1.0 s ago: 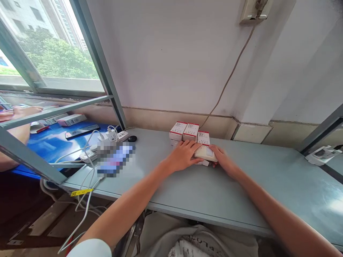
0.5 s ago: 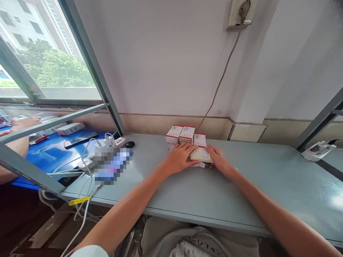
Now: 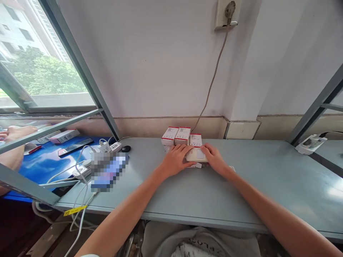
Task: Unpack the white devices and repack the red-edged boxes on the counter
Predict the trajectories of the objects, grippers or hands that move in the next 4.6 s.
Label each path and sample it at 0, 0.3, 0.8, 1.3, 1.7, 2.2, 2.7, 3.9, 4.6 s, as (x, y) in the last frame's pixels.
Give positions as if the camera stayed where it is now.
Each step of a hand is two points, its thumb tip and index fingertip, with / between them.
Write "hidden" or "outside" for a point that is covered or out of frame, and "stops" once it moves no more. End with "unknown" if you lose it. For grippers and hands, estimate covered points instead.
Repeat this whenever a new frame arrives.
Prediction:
right hand: (201, 146)/(200, 152) (201, 147)/(200, 152) (202, 147)/(201, 151) (206, 143)/(201, 147) stops

